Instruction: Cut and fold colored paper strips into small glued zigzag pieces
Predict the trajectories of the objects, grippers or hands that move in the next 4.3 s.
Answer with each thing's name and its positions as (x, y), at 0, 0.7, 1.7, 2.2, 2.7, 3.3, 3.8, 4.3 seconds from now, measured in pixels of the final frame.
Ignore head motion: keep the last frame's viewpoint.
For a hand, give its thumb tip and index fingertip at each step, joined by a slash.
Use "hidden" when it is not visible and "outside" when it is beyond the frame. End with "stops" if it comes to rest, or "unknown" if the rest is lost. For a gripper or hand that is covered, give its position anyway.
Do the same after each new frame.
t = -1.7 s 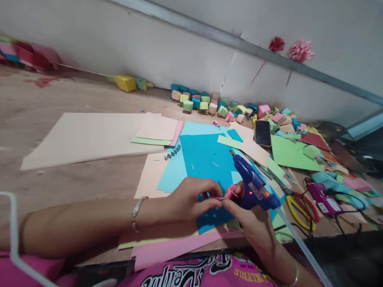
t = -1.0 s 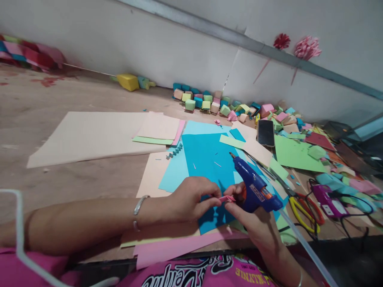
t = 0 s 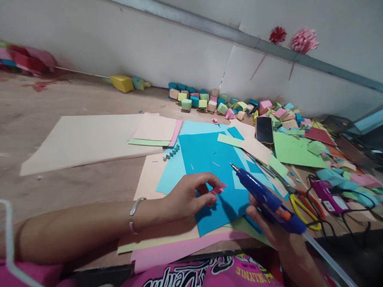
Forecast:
blue hot glue gun: (266, 199) (258, 218) (255, 220) (276, 201) (250, 189) (258, 183) (244, 185) (268, 172)
small pink paper strip: (219, 190) (220, 186) (221, 189) (222, 191) (223, 199) (226, 202) (222, 208) (218, 190)
left hand: (219, 195)/(221, 192) (216, 195)/(218, 193) (213, 197)/(220, 201) (217, 198)/(219, 196) (219, 207)/(220, 201) (222, 206)/(225, 202) (222, 211)/(226, 210) (221, 199)/(215, 195)
right hand: (246, 205)/(256, 211) (248, 220)/(256, 232) (249, 223)/(259, 233) (243, 213)/(253, 204) (226, 200)/(234, 199) (233, 192)/(238, 193) (227, 196)/(227, 196) unknown

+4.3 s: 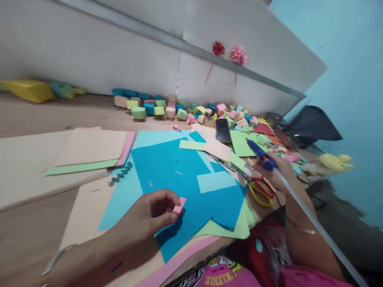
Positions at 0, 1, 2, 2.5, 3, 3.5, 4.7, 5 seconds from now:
blue hot glue gun: (228, 172) (255, 148) stops
small pink paper strip: (179, 206) (170, 193) (159, 175) (182, 141) stops
peach paper square: (91, 146) (91, 146) (91, 146) (79, 144) (93, 142) (94, 145) (178, 192) (186, 197)
left hand: (183, 215)/(178, 212) (178, 202)/(175, 200) (159, 176)/(158, 167) (114, 165)/(106, 165) (114, 158)/(108, 160) (102, 155)/(97, 162) (170, 216)/(170, 218) (174, 218)/(177, 202)

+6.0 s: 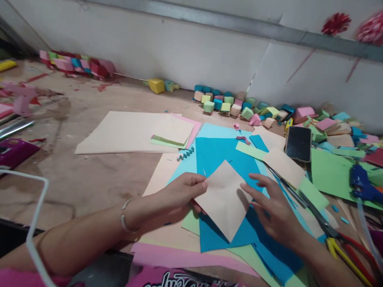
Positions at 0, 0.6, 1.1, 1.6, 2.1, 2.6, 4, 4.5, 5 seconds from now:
peach paper square: (226, 199) (229, 202) (231, 203) (231, 207) (220, 228) (218, 231) (229, 190) (224, 186) (227, 189)
left hand: (213, 187)/(215, 198) (214, 195)/(218, 189) (216, 208)/(221, 210) (215, 213)/(211, 226) (219, 212)/(218, 218) (219, 207)/(221, 217) (214, 192)/(212, 199) (210, 188)/(214, 185) (205, 197)/(202, 201)
right hand: (257, 201)/(242, 191) (256, 209)/(248, 211) (250, 207)/(252, 213) (249, 208)/(256, 219) (241, 223)/(249, 235) (239, 221)/(239, 216) (239, 176)/(237, 179) (235, 174)/(235, 179) (232, 176)/(238, 182)

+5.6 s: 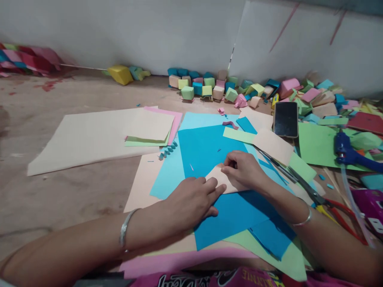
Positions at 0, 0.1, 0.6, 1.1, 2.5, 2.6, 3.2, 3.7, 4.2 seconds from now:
peach paper square: (223, 179) (223, 180) (217, 182) (223, 182) (222, 167) (221, 166) (215, 178) (217, 178) (211, 162)
left hand: (217, 215)/(223, 190) (215, 214)/(220, 192) (202, 210)/(205, 197) (206, 196)/(215, 194) (222, 194)/(253, 194) (224, 195)/(254, 195) (196, 202)/(216, 195) (198, 178)/(196, 170) (198, 179)/(192, 174)
right hand: (225, 167)/(228, 170) (225, 167)/(228, 170) (224, 168)/(229, 171) (223, 167)/(227, 169) (226, 167)/(225, 168) (226, 167)/(225, 168) (224, 168)/(226, 170) (227, 164)/(224, 167) (234, 161)/(234, 164)

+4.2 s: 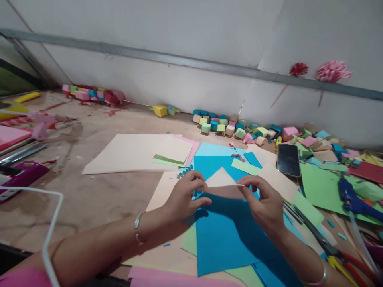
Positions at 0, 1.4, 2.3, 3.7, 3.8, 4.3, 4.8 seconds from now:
peach paper square: (223, 184) (217, 193) (216, 198) (222, 205) (222, 205) (229, 205) (230, 207)
left hand: (209, 198)/(206, 193) (196, 189)/(207, 186) (205, 189)/(205, 184) (209, 196)/(211, 201) (208, 196)/(207, 204) (218, 202)/(215, 206) (223, 203)/(219, 204)
right hand: (242, 186)/(241, 189) (238, 192)/(229, 182) (233, 196)/(232, 202) (238, 199)/(236, 202) (238, 199)/(236, 201) (237, 199)/(238, 199) (237, 199)/(239, 198)

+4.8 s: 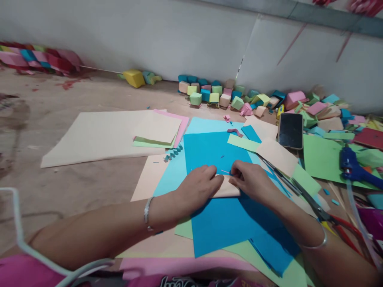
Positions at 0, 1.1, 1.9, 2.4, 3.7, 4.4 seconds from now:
peach paper square: (226, 187) (216, 190) (225, 188) (222, 188) (206, 194) (213, 194)
left hand: (217, 184)/(213, 185) (222, 188)/(222, 183) (219, 187)/(221, 182) (216, 182)/(215, 176) (217, 169)/(217, 175) (219, 166)/(218, 170)
right hand: (233, 178)/(235, 178) (225, 194)/(222, 197) (243, 174)/(243, 178) (236, 178)/(237, 183) (227, 178)/(229, 185) (234, 169)/(232, 176)

